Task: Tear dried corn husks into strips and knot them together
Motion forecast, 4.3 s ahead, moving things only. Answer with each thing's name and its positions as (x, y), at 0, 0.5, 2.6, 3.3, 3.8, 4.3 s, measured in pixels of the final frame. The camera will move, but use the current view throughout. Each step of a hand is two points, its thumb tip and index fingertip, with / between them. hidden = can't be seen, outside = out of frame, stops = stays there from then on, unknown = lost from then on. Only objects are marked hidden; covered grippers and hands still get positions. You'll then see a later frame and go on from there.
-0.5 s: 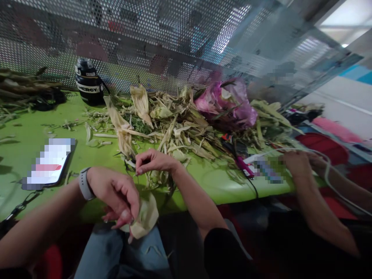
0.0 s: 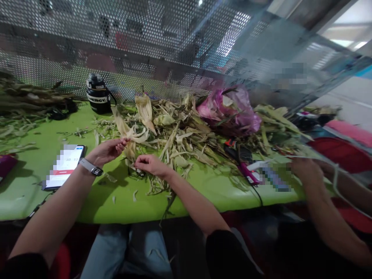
pale dried corn husk: (130, 149) (132, 151) (151, 146) (139, 152) (145, 151) (142, 150)
left hand: (124, 143)/(128, 139) (129, 145)/(129, 144) (134, 143)/(132, 145) (132, 147)/(132, 151) (136, 154)/(137, 158) (132, 143)/(130, 144)
right hand: (131, 168)/(136, 169) (143, 150)/(147, 155) (134, 157)/(139, 163) (144, 157)/(152, 163) (157, 140)/(162, 148) (134, 161)/(139, 163)

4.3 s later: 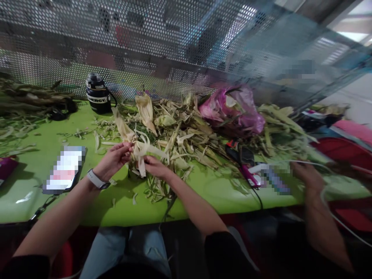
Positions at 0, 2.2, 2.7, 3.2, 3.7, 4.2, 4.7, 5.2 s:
left hand: (132, 147)/(131, 148) (132, 146)/(131, 147) (134, 146)/(132, 148) (135, 147)/(134, 148) (135, 147)/(134, 147) (137, 148)/(137, 147) (143, 158)/(145, 156) (144, 158)/(142, 156)

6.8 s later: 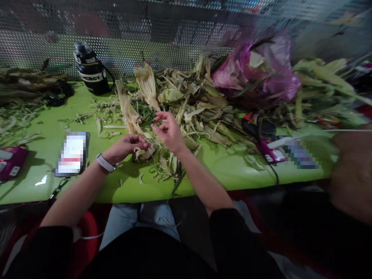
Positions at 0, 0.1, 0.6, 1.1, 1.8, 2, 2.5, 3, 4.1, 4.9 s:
pale dried corn husk: (145, 150) (147, 147) (143, 146) (144, 146) (141, 144) (141, 143) (141, 142) (143, 141) (144, 139) (145, 139)
left hand: (148, 146)/(146, 146) (145, 141)/(142, 140) (143, 139)/(139, 138) (143, 141)/(143, 137) (139, 136)/(140, 132) (140, 137)/(139, 134) (143, 137)/(141, 132) (138, 141)/(142, 131) (138, 139)/(142, 130) (136, 130)/(136, 123)
right hand: (150, 130)/(152, 122) (152, 134)/(152, 133) (147, 140)/(145, 140) (147, 141)/(149, 143) (142, 147)/(145, 141) (145, 144)/(144, 140) (147, 141)/(145, 139) (146, 135)/(144, 135) (149, 133)/(147, 134) (155, 132)/(155, 133)

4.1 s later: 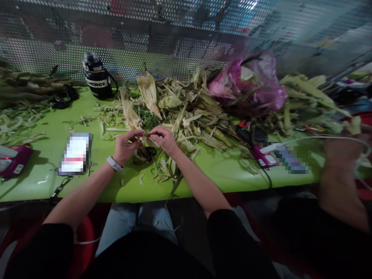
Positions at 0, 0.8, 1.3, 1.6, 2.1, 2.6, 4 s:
left hand: (140, 141)/(145, 132) (138, 132)/(139, 126) (140, 132)/(138, 127) (142, 136)/(138, 133) (143, 135)/(142, 132) (143, 135)/(141, 133) (143, 140)/(146, 136)

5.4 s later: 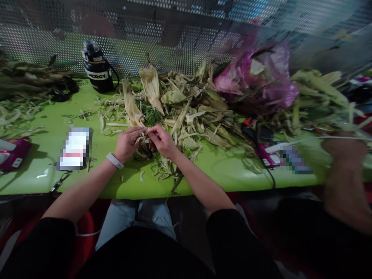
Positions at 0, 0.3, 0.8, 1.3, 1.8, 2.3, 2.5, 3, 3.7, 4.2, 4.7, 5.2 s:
pale dried corn husk: (144, 142) (146, 140) (146, 139) (145, 140) (146, 139) (146, 136) (147, 135) (149, 136) (146, 134) (143, 134) (143, 140) (151, 138)
black-handled scissors: hidden hidden hidden hidden hidden hidden hidden (150, 149) (150, 149) (157, 144) (157, 141) (169, 133)
left hand: (143, 138)/(149, 131) (145, 136)/(149, 132) (146, 137)/(149, 131) (145, 139)/(148, 137) (145, 132)/(140, 135) (137, 124)/(139, 126) (138, 125)/(135, 128) (147, 135)/(144, 139) (139, 124)/(140, 125) (122, 114)/(117, 123) (134, 124)/(128, 128) (148, 136)/(145, 142)
right hand: (148, 133)/(148, 135) (151, 128)/(154, 131) (149, 129)/(151, 131) (148, 132)/(146, 135) (159, 139)/(161, 138) (165, 117)/(163, 124) (165, 116)/(165, 126) (159, 124)/(166, 132) (162, 123)/(164, 125) (157, 145)/(161, 143) (163, 145)/(163, 143) (176, 126)/(173, 129)

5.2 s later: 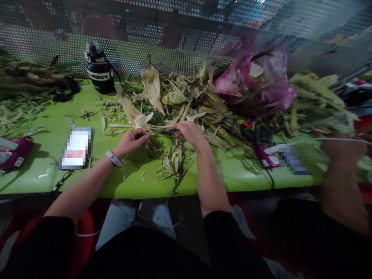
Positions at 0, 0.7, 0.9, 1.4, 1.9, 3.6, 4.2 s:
black-handled scissors: (170, 133) (180, 133) (181, 118) (163, 128) (164, 133) (161, 135) (159, 134)
left hand: (150, 136)/(147, 142) (144, 126)/(147, 130) (143, 126)/(147, 130) (142, 125)/(148, 125) (138, 122)/(143, 117) (141, 125)/(144, 117) (147, 131)/(150, 135)
right hand: (177, 126)/(174, 129) (176, 135)/(180, 136) (174, 131)/(173, 128) (163, 138)/(157, 131) (164, 143)/(162, 135) (166, 141)/(167, 140) (162, 140)/(165, 138)

